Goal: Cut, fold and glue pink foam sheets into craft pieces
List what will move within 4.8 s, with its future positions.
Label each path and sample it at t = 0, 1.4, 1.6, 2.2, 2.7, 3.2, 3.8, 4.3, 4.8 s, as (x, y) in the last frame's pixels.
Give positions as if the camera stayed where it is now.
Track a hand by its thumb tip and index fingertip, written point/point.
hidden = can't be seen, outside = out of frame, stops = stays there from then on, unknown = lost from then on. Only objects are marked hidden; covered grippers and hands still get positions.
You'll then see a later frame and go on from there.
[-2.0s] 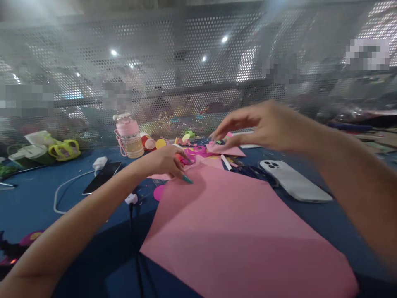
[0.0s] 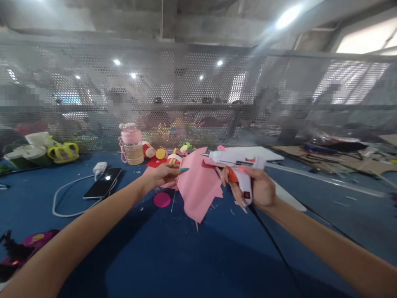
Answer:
large pink sheet with thin stick: (198, 184) (212, 182) (212, 183) (212, 184) (211, 183) (198, 172) (198, 140) (217, 152) (254, 233)
white hot glue gun: (239, 166) (241, 176) (240, 176) (241, 177) (237, 180) (236, 182) (141, 202) (152, 205) (152, 205)
left hand: (184, 172)/(179, 166) (205, 176)/(202, 170) (204, 177)/(203, 169) (205, 177)/(201, 169) (207, 176)/(202, 167) (190, 160)/(185, 151) (168, 131)/(171, 121) (188, 148)/(186, 133) (181, 178)/(185, 169)
right hand: (240, 166)/(228, 181) (237, 181)/(235, 186) (237, 181)/(236, 186) (236, 182)/(235, 188) (235, 186)/(232, 189) (227, 188)/(233, 193) (141, 205)/(146, 191) (171, 257)/(167, 253) (333, 161)/(322, 150)

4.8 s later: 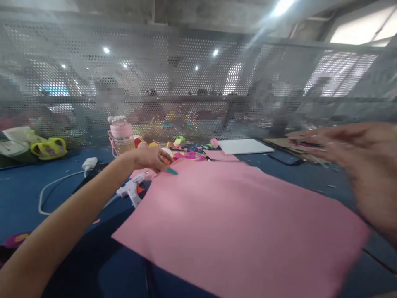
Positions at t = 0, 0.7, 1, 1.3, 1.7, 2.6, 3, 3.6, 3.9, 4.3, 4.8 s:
large pink sheet with thin stick: (239, 223) (200, 244) (199, 246) (199, 250) (199, 250) (200, 252) (201, 252) (210, 251) (209, 252) (212, 251) (213, 251)
left hand: (169, 173)/(174, 164) (177, 195)/(180, 187) (181, 201)/(183, 191) (184, 207)/(185, 193) (184, 206)/(186, 193) (185, 210)/(189, 197) (186, 211)/(189, 197) (189, 210)/(187, 200) (188, 212)/(187, 199) (188, 208)/(186, 197) (186, 207)/(188, 193)
right hand: (313, 152)/(304, 142) (187, 181)/(190, 187) (189, 181)/(198, 191) (185, 189)/(201, 194) (190, 183)/(194, 183) (191, 195)/(197, 201) (190, 197)/(201, 204) (189, 195)/(201, 197) (194, 179)/(196, 182) (198, 171)/(204, 180) (191, 190)/(197, 200)

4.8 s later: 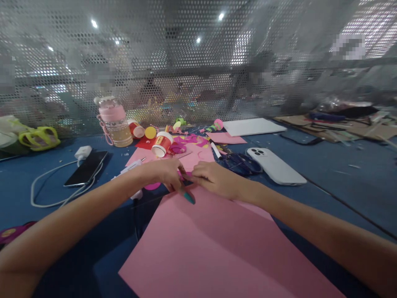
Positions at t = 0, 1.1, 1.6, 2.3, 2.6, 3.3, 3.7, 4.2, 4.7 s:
large pink sheet with thin stick: (214, 244) (227, 216) (228, 206) (224, 200) (222, 198) (227, 235) (228, 233) (228, 234) (223, 216)
left hand: (184, 197)/(186, 181) (189, 177)/(182, 169) (191, 169)/(184, 160) (188, 167)/(185, 159) (187, 165)/(183, 157) (184, 182)/(187, 174) (190, 168)/(187, 167) (182, 177)/(180, 182) (185, 163)/(178, 169)
right hand: (189, 178)/(196, 188) (204, 151)/(216, 169) (211, 142)/(224, 160) (209, 149)/(209, 152) (229, 130)/(231, 154) (218, 138)/(225, 145) (208, 153)/(215, 162) (208, 153)/(206, 151) (221, 150)/(219, 142)

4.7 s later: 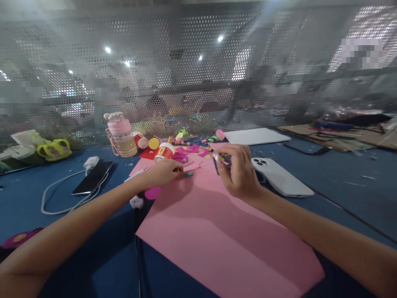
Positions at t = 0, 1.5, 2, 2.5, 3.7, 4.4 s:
large pink sheet with thin stick: (223, 228) (206, 150) (203, 147) (204, 150) (169, 193) (163, 191)
blue-handled scissors: (258, 176) hidden hidden hidden (238, 167) (241, 165)
left hand: (185, 173)/(178, 179) (208, 198)/(188, 159) unknown
right hand: (218, 161)/(215, 153) (232, 135)/(224, 146) (239, 127)/(239, 142) (241, 131)/(239, 145) (232, 159)/(239, 156) (234, 160)/(237, 168)

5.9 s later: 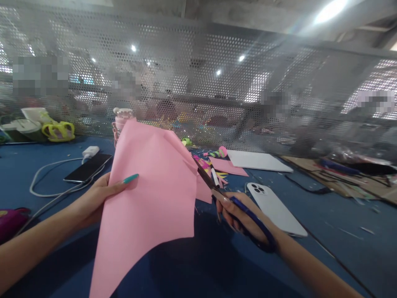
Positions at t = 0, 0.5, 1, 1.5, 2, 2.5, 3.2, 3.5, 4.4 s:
large pink sheet with thin stick: (150, 192) (150, 194) (150, 195) (152, 197) (153, 198) (154, 203) (156, 207) (157, 210) (159, 214)
left hand: (140, 182)/(139, 175) (140, 182)/(140, 174) (140, 183)/(140, 175) (139, 185)/(139, 176) (139, 187)/(138, 177) (139, 191)/(139, 180) (141, 192)/(142, 183) (142, 195)/(141, 184) (145, 198)/(146, 188)

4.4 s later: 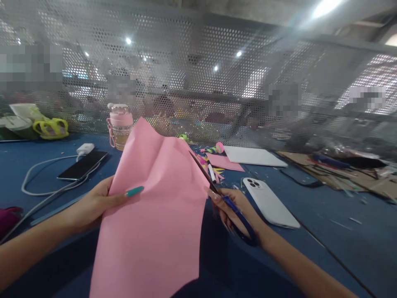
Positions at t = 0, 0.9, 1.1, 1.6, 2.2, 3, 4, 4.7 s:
large pink sheet with thin stick: (154, 211) (154, 214) (154, 215) (154, 215) (157, 217) (164, 219) stops
left hand: (139, 196)/(140, 185) (137, 197)/(136, 183) (138, 197)/(137, 183) (136, 197)/(134, 184) (143, 198)/(143, 184) (146, 206)/(148, 194) (147, 211)/(153, 201) (146, 212)/(150, 203)
right hand: (204, 194)/(217, 208) (212, 189)/(215, 210) (213, 188)/(219, 210) (205, 192)/(222, 208) (208, 189)/(219, 210) unknown

